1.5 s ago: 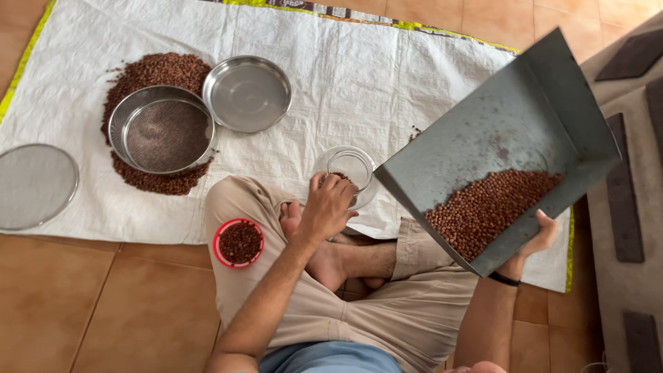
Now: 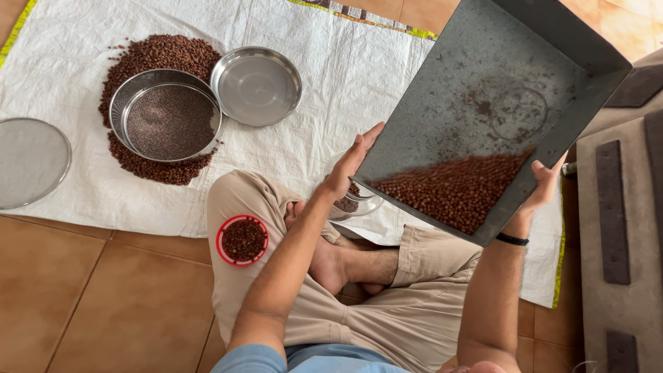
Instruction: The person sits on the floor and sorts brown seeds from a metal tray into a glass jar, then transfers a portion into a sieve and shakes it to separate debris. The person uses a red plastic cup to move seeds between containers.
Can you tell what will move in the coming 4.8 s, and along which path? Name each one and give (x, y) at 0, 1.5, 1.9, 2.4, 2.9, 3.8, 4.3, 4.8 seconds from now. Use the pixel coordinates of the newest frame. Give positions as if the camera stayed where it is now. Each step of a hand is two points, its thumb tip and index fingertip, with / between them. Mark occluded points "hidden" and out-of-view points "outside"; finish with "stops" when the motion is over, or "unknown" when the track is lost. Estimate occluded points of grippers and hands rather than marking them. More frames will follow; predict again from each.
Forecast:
grey metal tray: (492, 114) (496, 110) (493, 112) (493, 111) (489, 106) (478, 96) (472, 93) (491, 113)
right hand: (536, 166)/(550, 130) (545, 159)/(557, 117) (544, 159)/(557, 113) (549, 155)/(558, 111) (548, 149)/(564, 100) (539, 126)/(558, 66) (529, 118)/(564, 52) (535, 163)/(559, 120)

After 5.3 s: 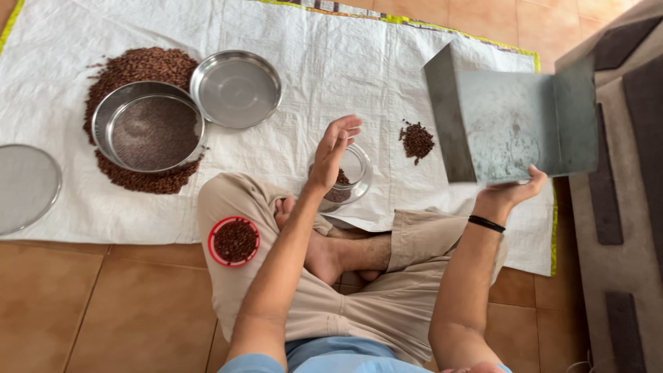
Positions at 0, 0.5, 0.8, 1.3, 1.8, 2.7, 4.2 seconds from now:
grey metal tray: (513, 122) (481, 124) (433, 99) (375, 90) (358, 92) (343, 85) (343, 85)
clear glass jar: (345, 176) (333, 177) (333, 177) (329, 169) (331, 171) (339, 178) (440, 184)
round steel plate: (236, 89) (236, 89) (236, 89) (236, 89) (236, 89) (236, 89) (229, 103)
left hand: (343, 131)/(354, 116) (378, 176)/(375, 162) (380, 179)/(378, 165) (379, 174)/(378, 160) (377, 173)/(376, 162) (359, 163)/(362, 158) (236, 163)/(233, 140)
right hand: (534, 167)/(525, 144) (487, 148)/(515, 161) (440, 121)/(466, 128) (383, 105)/(406, 119) (357, 120)/(375, 124) (362, 200)/(362, 169) (456, 195)/(469, 192)

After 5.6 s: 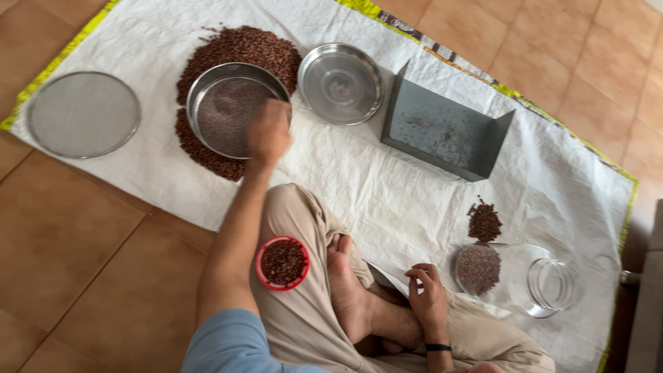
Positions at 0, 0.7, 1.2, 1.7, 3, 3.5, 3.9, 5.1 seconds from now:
shallow red plastic cup: (282, 262) (282, 262) (314, 253) (417, 236) (491, 187) (490, 203) (487, 192) (410, 222)
left hand: (281, 119)/(286, 109) (216, 146)/(194, 139) (250, 179)/(238, 170) (397, 205)/(429, 220) (511, 193)/(512, 177) (509, 211)/(510, 194) (507, 182)/(509, 178) (303, 168)/(303, 162)
right hand: (412, 277)/(408, 273) (291, 281)/(308, 232) (311, 283)/(334, 232) (420, 260)/(468, 218) (452, 248)/(453, 239) (455, 246)/(458, 239) (456, 245)/(459, 240) (419, 229)/(424, 217)

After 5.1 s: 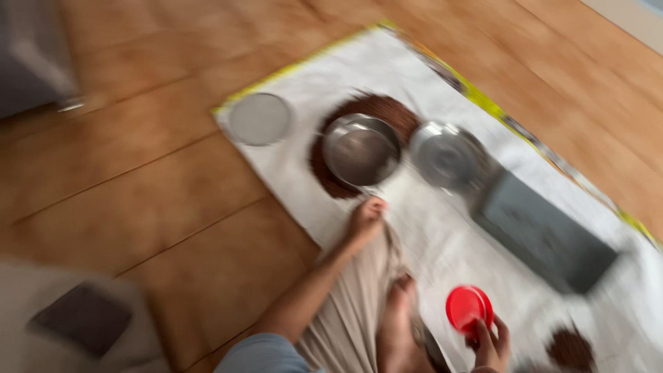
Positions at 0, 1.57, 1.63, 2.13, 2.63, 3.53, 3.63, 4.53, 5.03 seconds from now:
shallow red plastic cup: (468, 310) (359, 279) stops
round deep steel sieve: (362, 150) (438, 200) (444, 211) (455, 246) (443, 242) stops
left hand: (385, 208)/(387, 204) (395, 205)/(389, 184) (400, 212)/(397, 188) (407, 200)/(410, 202) (384, 180)/(389, 175) (350, 162)/(353, 162) (335, 146)/(335, 143) (340, 129)/(352, 128) (365, 134)/(380, 135)
right hand: (476, 318)/(485, 310) (452, 249)/(464, 248) (455, 253)/(468, 254) (457, 268)/(471, 263) unknown

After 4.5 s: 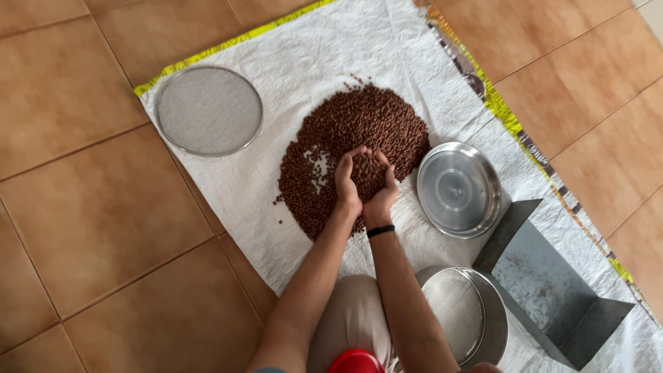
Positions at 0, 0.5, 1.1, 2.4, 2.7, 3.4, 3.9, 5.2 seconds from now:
round deep steel sieve: (460, 317) (460, 317) (460, 317) (460, 317) (460, 317) (460, 317) (460, 317) outside
left hand: (349, 155)/(363, 151) (402, 204)/(423, 208) (477, 344)/(494, 355) (446, 279)/(444, 265) (373, 233)/(376, 204) (387, 195)/(377, 209) (496, 334)/(479, 323) (474, 369)/(460, 343)
right hand: (392, 168)/(379, 154) (462, 229)/(449, 211) outside/(509, 361) outside outside outside outside outside

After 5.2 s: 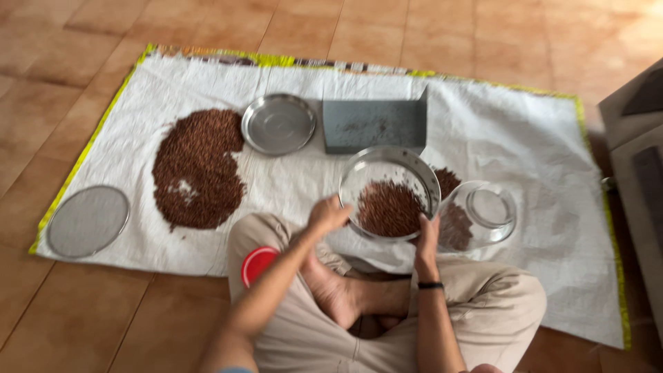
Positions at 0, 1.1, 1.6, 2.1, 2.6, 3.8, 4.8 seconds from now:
clear glass jar: (474, 216) (474, 216) (474, 216) (474, 216) (474, 216) (469, 202) (348, 107)
round deep steel sieve: (390, 194) (400, 202) (389, 194) (376, 197) (384, 196) (355, 184) (372, 197)
left hand: (348, 206)/(337, 203) (364, 199)/(354, 196) (350, 200)/(336, 188) (334, 202)/(328, 193) (346, 214)/(326, 192) (341, 217)/(317, 203) (353, 225)/(322, 214)
right hand: (422, 216)/(425, 202) (454, 195)/(445, 188) (436, 205)/(424, 196) (424, 214)/(429, 196) (422, 210)/(416, 201) (462, 189)/(471, 195) (345, 98)/(341, 104)

